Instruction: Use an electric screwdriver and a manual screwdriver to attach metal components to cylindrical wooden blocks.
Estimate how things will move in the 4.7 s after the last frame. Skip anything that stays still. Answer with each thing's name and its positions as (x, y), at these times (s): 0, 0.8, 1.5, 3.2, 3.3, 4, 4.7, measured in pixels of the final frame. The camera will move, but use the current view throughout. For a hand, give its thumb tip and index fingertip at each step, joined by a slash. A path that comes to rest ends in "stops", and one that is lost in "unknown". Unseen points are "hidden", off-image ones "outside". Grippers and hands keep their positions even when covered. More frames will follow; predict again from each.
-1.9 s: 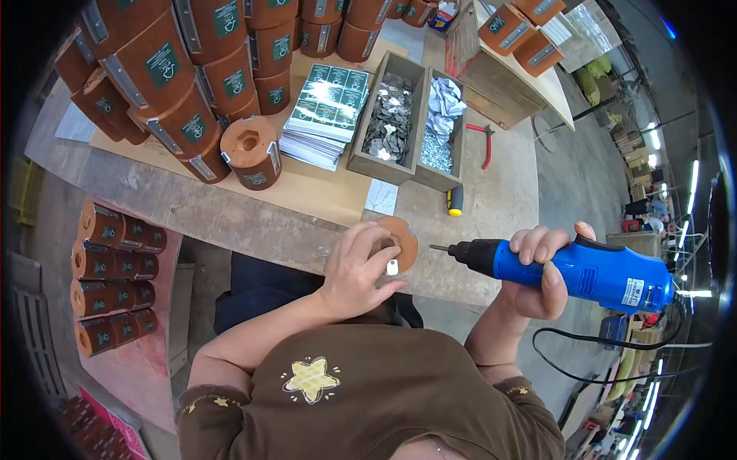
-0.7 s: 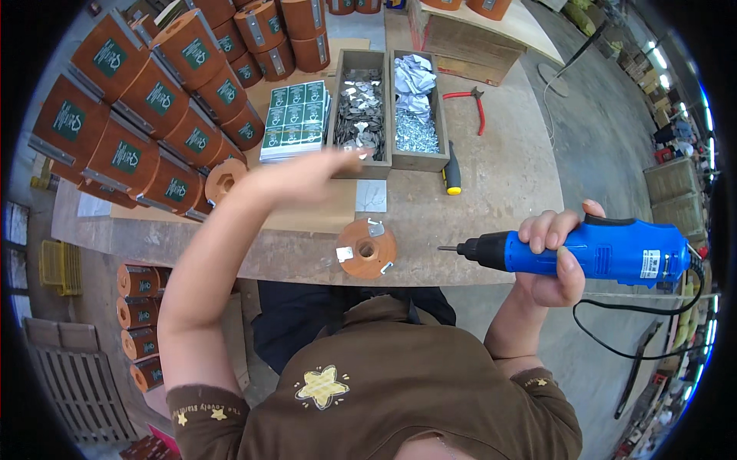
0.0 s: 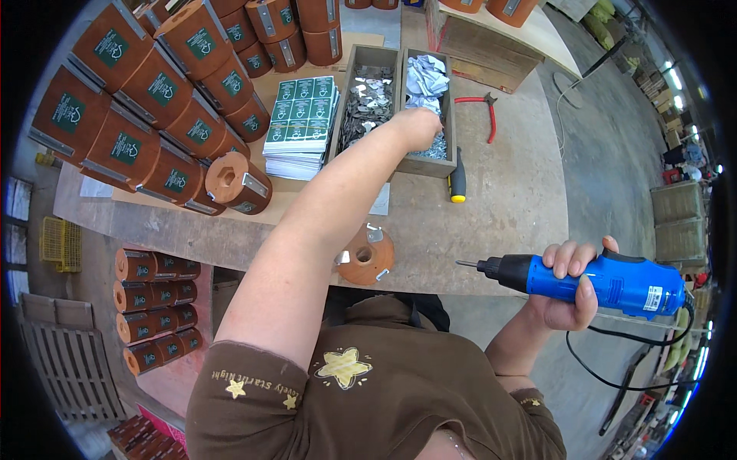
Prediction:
blue electric screwdriver: (585, 282) (562, 286) (543, 305) (579, 297) (580, 297) (580, 304) (582, 304)
small silver screw: hidden (396, 237) (385, 248) (433, 243) (433, 244) (430, 253) (434, 257)
left hand: (430, 142)/(430, 137) (385, 235)/(385, 229) (383, 250)/(383, 242) (368, 144)/(373, 140) (368, 144)/(373, 140) (367, 110)/(366, 113) (376, 130)/(371, 129)
right hand: (587, 286)/(612, 230) (583, 311)/(626, 223) (536, 326)/(596, 230) (575, 303)/(625, 239) (576, 304)/(626, 240) (578, 315)/(627, 248) (583, 316)/(628, 248)

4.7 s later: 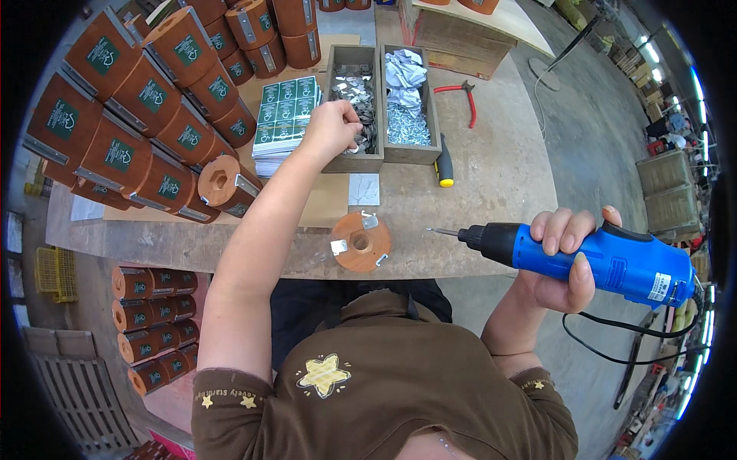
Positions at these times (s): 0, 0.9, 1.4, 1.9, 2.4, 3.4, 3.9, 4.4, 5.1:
blue electric screwdriver: (582, 258) (571, 254) (564, 252) (547, 261) (531, 266) (500, 267) (482, 273) (477, 265) (482, 271)
brown cylindrical wooden block: (360, 242) (361, 241) (379, 238) stops
small metal plate: (352, 145) (377, 253) (380, 260) stops
small silver screw: (431, 230) (417, 237) (410, 242) (386, 260) (369, 263) hidden hidden hidden hidden
left hand: (360, 124)/(355, 123) (378, 264)/(369, 244) (376, 273)/(379, 249) (379, 271)/(379, 251) stops

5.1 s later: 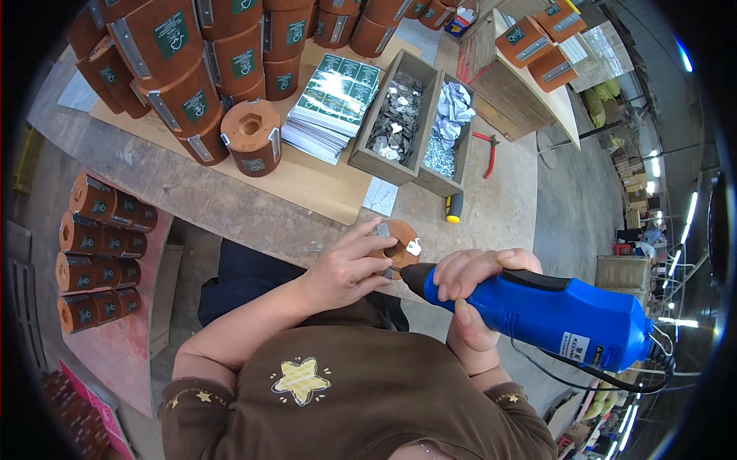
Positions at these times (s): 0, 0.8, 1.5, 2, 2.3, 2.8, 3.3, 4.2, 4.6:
blue electric screwdriver: (532, 307) (550, 276) (543, 291) (537, 285) (522, 275) (517, 277) (479, 266) stops
brown cylindrical wooden block: (393, 248) (392, 248) (396, 248) (396, 248) (394, 248) (390, 247) (382, 250) (379, 248) (372, 245)
small metal plate: (390, 274) (388, 270) (391, 270) (394, 270) (388, 267) (385, 269) (375, 263) (371, 265) (363, 261)
left hand: (383, 283)/(387, 264) (380, 275)/(387, 260) (412, 318)/(415, 300) (360, 273)/(355, 263) (389, 269)/(401, 238) (386, 254)/(400, 234) (392, 233)/(398, 221) (364, 252)/(369, 210) (357, 248)/(362, 203)
right hand: (453, 302)/(506, 253) (528, 286)/(558, 223) (544, 302)/(559, 251) (546, 290)/(554, 252) (527, 275)/(531, 245) (520, 277)/(526, 248) (485, 261)/(484, 244) (478, 265)/(477, 245) (479, 266)/(477, 246)

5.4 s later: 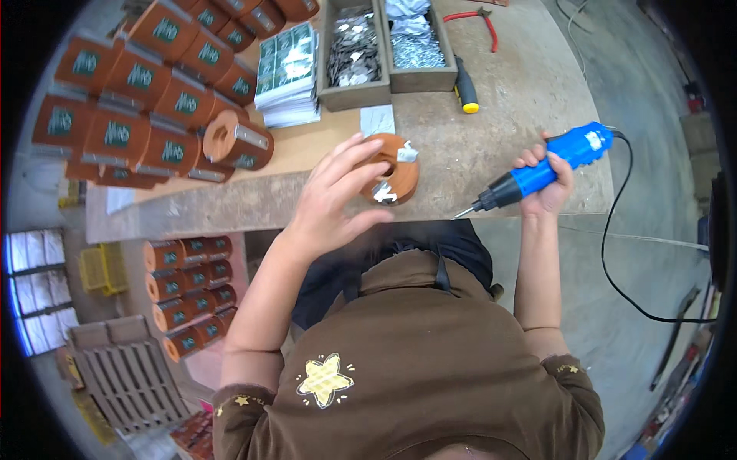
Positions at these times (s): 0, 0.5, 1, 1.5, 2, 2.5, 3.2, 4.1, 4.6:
blue electric screwdriver: (544, 168) (561, 233) (484, 165) (416, 174) (431, 157) (375, 179) (384, 133) (634, 229) (601, 204)
left hand: (384, 205)/(382, 165) (400, 192)/(389, 169) (406, 191)/(391, 173) (403, 196)/(387, 179) (403, 197)/(389, 178) (398, 207)/(387, 180) (396, 203)/(386, 177) (402, 196)/(389, 172) (407, 196)/(386, 171)
right hand: (554, 159)/(544, 133) (627, 276)/(648, 106) (533, 138)/outside (395, 169)/(368, 47) (403, 154)/(401, 19) (353, 182)/(351, 45) (335, 174)/(338, 60) (620, 235)/(658, 120) (565, 210)/(600, 97)

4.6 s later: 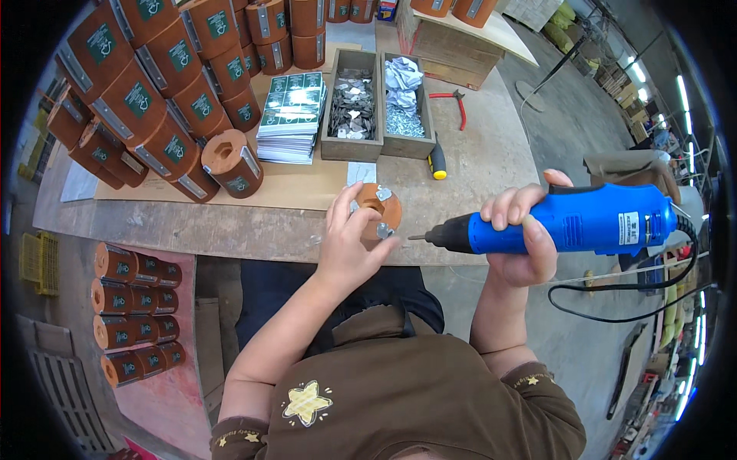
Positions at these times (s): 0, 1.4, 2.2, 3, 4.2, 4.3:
blue electric screwdriver: (555, 223) (506, 150) (566, 207) (542, 220) (477, 206) (475, 205)
brown cylindrical wooden block: (375, 213) (372, 212) (362, 226) (378, 222) stops
small metal plate: (383, 230) (385, 233) hidden hidden (368, 230) (367, 231)
left hand: (391, 240)/(378, 216) (386, 244)/(378, 222) (369, 238)/(362, 215) (396, 281)/(392, 274) (372, 237)/(366, 221) (372, 236)/(366, 221)
right hand: (535, 226)/(555, 165) (403, 190)/(427, 134) (533, 209)/(551, 174) (513, 234)/(517, 190) (481, 190)/(476, 186) (479, 189)/(474, 185)

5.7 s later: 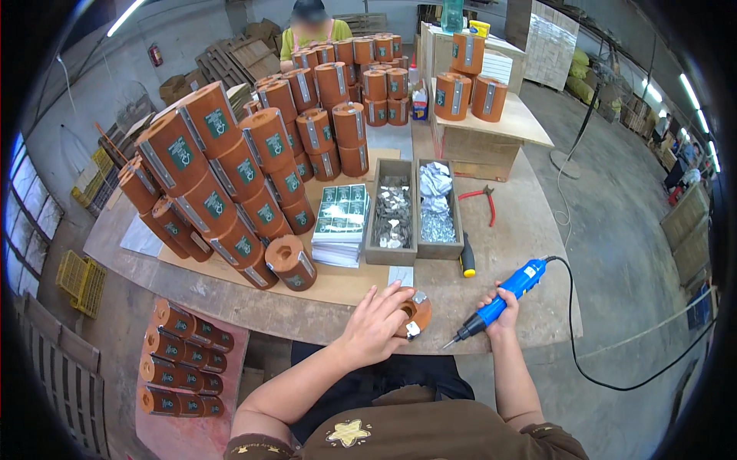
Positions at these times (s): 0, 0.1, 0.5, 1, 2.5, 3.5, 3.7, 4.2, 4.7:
blue electric screwdriver: (500, 300) (500, 298) (499, 286) (502, 286) (504, 287) (504, 283) (501, 284) (501, 283) (493, 283)
brown cylindrical wooden block: (407, 313) (401, 301) (343, 111) (305, 95) (283, 100) (283, 100) (283, 100) (283, 100) hidden
brown cylindrical wooden block: (267, 138) (267, 138) (267, 138) (267, 138) (267, 138) (386, 229) (407, 301) (408, 311) (408, 311)
small metal plate: (412, 329) (411, 314) hidden hidden hidden hidden hidden hidden hidden
left hand: (405, 339)/(403, 317) (404, 328)/(399, 302) (345, 122)/(333, 101) (314, 95)/(302, 83) (274, 102)/(254, 91) (389, 251)/(373, 221) (408, 326)/(405, 300) (411, 270)/(401, 250) (420, 234)/(421, 228)
right hand: (502, 290)/(499, 282) (502, 288)/(499, 280) (498, 279)/(496, 270) (503, 281)/(500, 271) (507, 277)/(503, 268) (504, 274)/(500, 265) (502, 273)/(498, 264) (502, 272)/(498, 263) (489, 276)/(486, 266)

